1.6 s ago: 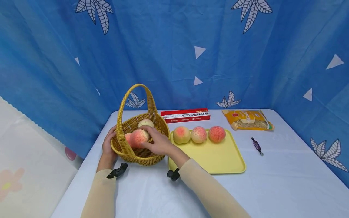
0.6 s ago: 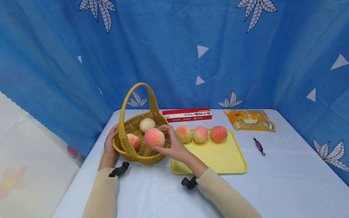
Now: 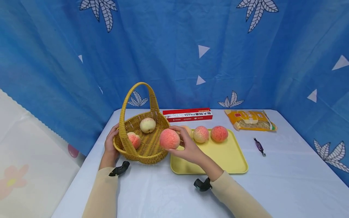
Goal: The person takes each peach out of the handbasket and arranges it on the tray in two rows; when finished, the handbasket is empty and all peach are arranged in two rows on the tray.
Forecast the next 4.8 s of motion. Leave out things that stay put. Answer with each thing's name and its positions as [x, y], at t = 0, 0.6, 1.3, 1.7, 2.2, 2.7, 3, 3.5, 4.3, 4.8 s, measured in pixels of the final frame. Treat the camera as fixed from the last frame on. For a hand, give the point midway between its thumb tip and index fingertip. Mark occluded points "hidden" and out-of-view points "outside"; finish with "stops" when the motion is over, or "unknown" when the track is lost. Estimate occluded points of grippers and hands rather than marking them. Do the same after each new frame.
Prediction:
pink peach: [170, 140] [182, 148] [184, 152] stops
right hand: [168, 140] [181, 149] [183, 153] [182, 154] [177, 151] [164, 143] [153, 141] [139, 139] [129, 141] [132, 140]

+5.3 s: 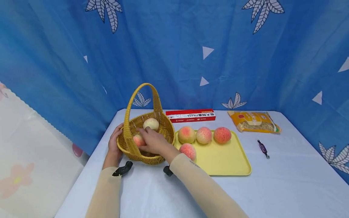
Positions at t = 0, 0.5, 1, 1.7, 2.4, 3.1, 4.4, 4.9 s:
pink peach: [140, 141] [148, 137] [183, 130] [208, 134] [208, 146] [207, 152] stops
right hand: [134, 140] [146, 136] [184, 127] [208, 130] [207, 147] [207, 152] [175, 118] [153, 119]

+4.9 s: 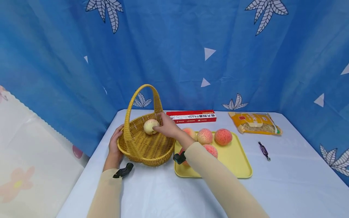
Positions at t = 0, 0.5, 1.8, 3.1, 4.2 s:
pale yellow and pink peach: [152, 127] [152, 127] [151, 131] [156, 133] [211, 135]
right hand: [154, 121] [152, 122] [151, 129] [155, 132] [212, 133]

